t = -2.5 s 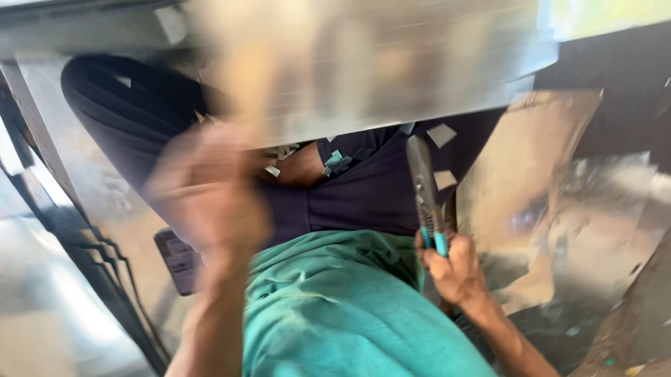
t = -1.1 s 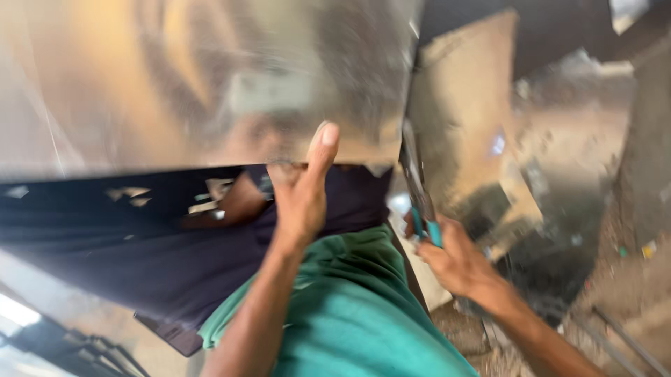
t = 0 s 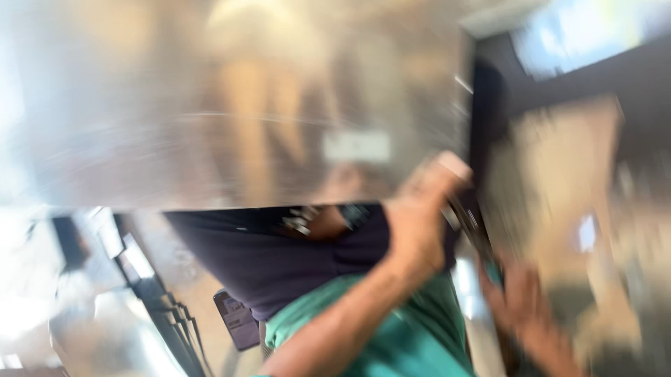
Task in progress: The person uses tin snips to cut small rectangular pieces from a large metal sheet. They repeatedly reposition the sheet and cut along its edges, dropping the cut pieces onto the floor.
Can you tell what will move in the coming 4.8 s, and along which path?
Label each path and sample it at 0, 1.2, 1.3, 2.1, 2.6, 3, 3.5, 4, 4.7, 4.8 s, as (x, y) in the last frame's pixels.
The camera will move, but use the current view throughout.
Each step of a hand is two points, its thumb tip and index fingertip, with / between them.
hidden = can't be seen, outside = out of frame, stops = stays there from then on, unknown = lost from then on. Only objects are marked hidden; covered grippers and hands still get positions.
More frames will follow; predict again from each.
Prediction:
tin snips with teal handles: (477, 239) (448, 192) (450, 197) (342, 229) (358, 220) (360, 234) (430, 212) (438, 199) (442, 215) (431, 227)
shiny metal sheet: (241, 99) outside outside hidden hidden hidden hidden hidden hidden hidden
shiny metal sheet: hidden (191, 25) (203, 42) (280, 87) (274, 132) (295, 127) (283, 133) (282, 114) (257, 136) (353, 99)
left hand: (443, 189)/(445, 169) (31, 110)/outside (121, 161)/(61, 157) (251, 211)/(256, 198) (238, 195)/(245, 194) (221, 175)/(254, 202) (388, 170)/(386, 160) (388, 163)/(354, 138) (202, 196)/(218, 187) (283, 190)/(287, 189)
right hand: (484, 273)/(490, 264) (475, 237)/(469, 235) (471, 239)/(469, 244) (364, 300)/(347, 270) (380, 270)/(371, 262) (401, 267)/(396, 263) (425, 285)/(411, 249) (445, 248)/(443, 234) (451, 264)/(444, 267) (444, 278)/(433, 272)

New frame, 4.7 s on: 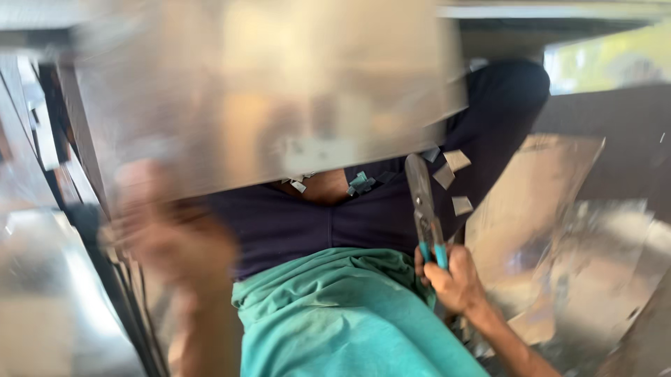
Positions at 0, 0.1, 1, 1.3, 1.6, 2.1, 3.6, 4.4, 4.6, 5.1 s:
tin snips with teal handles: (425, 213) (414, 222) (381, 218) (434, 248) (443, 222) (431, 201) (395, 198) (295, 207) (294, 204) (407, 211)
shiny metal sheet: (273, 84) (381, 68) (405, 106) (325, 83) (315, 82) (307, 89) (170, 70) (175, 89) (169, 105) (276, 75)
left hand: (195, 142)/(212, 137) (282, 156)/(283, 158) (307, 89)/(307, 135) (347, 139)/(355, 158) (427, 148)/(425, 143) (427, 149)/(392, 108) (28, 214)/(68, 207) (168, 209)/(172, 198) (94, 138)/(135, 166) (367, 149)/(371, 137)
right hand: (429, 262)/(420, 264) (421, 274)/(409, 268) (397, 265)/(387, 261) (439, 294)/(421, 280) (431, 282)/(413, 250) (419, 258)/(408, 251) (406, 251)/(396, 248) (318, 257)/(307, 242) (321, 247)/(313, 244) (378, 277)/(366, 241)

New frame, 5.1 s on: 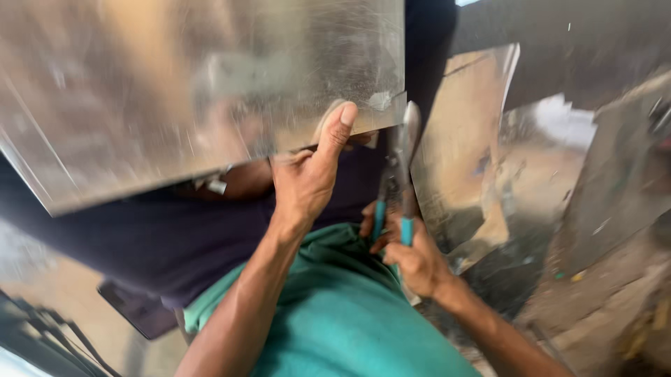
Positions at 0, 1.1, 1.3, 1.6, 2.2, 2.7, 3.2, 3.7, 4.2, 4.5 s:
tin snips with teal handles: (398, 178) (425, 181) (394, 183) (389, 193) (368, 184) (419, 205) (415, 173) (421, 173) (413, 171) (401, 143)
shiny metal sheet: (204, 79) (203, 90) (205, 99) (382, 50) (396, 60) (287, 66) (274, 59) (176, 25) (111, 20) outside
left hand: (338, 130)/(337, 114) (367, 149)/(343, 128) (184, 167)/(198, 161) (276, 159)/(280, 155) (299, 136)/(299, 143) (313, 113)/(321, 146) (403, 116)/(373, 95) (387, 99)/(385, 93) (394, 129)/(389, 112) (49, 324)/(58, 302)
right hand: (390, 255)/(366, 221) (424, 212)/(418, 205) (418, 221)/(414, 219) (416, 250)/(397, 236) (390, 235)/(377, 232) (434, 249)/(412, 235) (405, 236)/(388, 215) (437, 206)/(438, 190) (409, 190)/(406, 184) (417, 180)/(412, 179)

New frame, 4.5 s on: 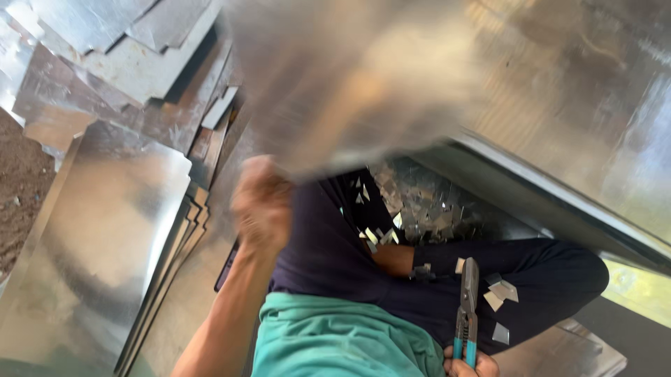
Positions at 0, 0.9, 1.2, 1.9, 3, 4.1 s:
tin snips with teal handles: (467, 314) (465, 314) (441, 278) (422, 260) (478, 314) (488, 307)
shiny metal sheet: (351, 73) (177, 7) hidden hidden hidden hidden
shiny metal sheet with a seam line: (577, 94) (530, 99) (521, 122) (501, 160) (388, 145) (388, 146)
left hand: (279, 168)/(292, 165) (326, 131)/(314, 123) (382, 180)/(383, 175) (385, 189)/(388, 183) (436, 215)/(428, 226) (507, 228)/(501, 226)
right hand: (453, 354)/(450, 348) (461, 368)/(454, 359) (437, 338)/(424, 327) (418, 323)/(404, 289) (458, 355)/(450, 326) (482, 345)/(477, 339)

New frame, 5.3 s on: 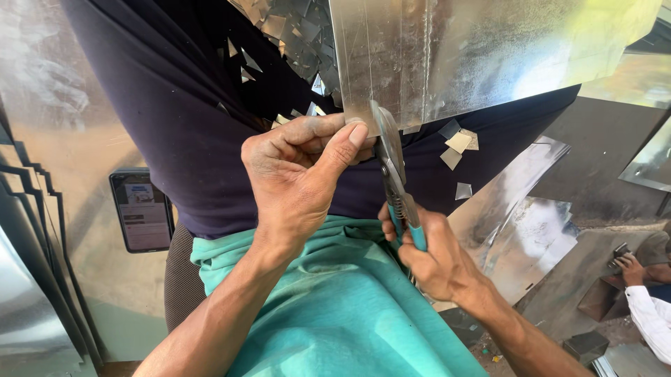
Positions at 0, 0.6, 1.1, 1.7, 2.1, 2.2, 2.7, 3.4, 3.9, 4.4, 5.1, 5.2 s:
tin snips with teal handles: (395, 180) (423, 208) (450, 191) (446, 183) (426, 199) (423, 200) (414, 176) (296, 167) (342, 162) (431, 201) (444, 203) (456, 210)
shiny metal sheet with a seam line: (488, 52) (353, 44) (275, 27) (244, 15) outside outside outside outside outside (279, 41) (242, 37) (257, 35)
left hand: (354, 137)/(355, 124) (374, 76)/(358, 117) (487, 134)/(478, 123) (515, 94)/(484, 84) (403, 95)/(408, 83) (380, 34)/(385, 17) outside/(24, 87) (179, 156)/(179, 143) (215, 88)/(226, 101) (455, 154)/(442, 145) (459, 149)/(446, 132) (462, 175)/(452, 145)
right hand: (408, 248)/(387, 221) (444, 262)/(421, 243) (421, 247)/(413, 212) (446, 217)/(455, 227) (430, 239)/(425, 233) (423, 239)/(418, 234) (411, 226)/(400, 222) (336, 238)/(309, 205) (397, 228)/(376, 217) (406, 260)/(396, 223) (437, 239)/(436, 229) (437, 244)/(432, 234)

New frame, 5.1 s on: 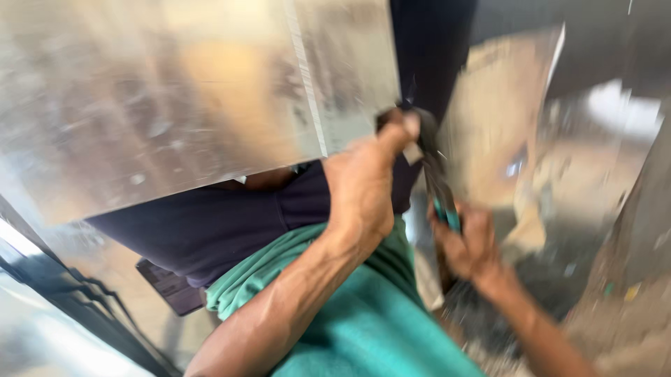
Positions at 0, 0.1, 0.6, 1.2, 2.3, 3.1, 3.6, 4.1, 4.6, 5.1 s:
tin snips with teal handles: (437, 176) (454, 178) (393, 198) (363, 178) (426, 158) (429, 173) (412, 131) (392, 132) (373, 132) (320, 160)
shiny metal sheet with a seam line: (199, 89) (200, 86) (390, 36) (411, 38) (253, 25) outside outside outside outside hidden
left hand: (395, 125)/(380, 111) (402, 155)/(383, 126) (274, 152)/(274, 135) (287, 153)/(284, 137) (420, 95)/(400, 75) (455, 92)/(433, 74) (77, 226)/(82, 214) unknown
right hand: (440, 217)/(437, 207) (443, 222)/(435, 213) (412, 261)/(390, 234) (384, 247)/(366, 227) (406, 226)/(396, 203) (417, 185)/(417, 178) (430, 174)/(428, 180) (417, 174)/(415, 179) (396, 186)/(386, 185) (353, 227)/(324, 197)

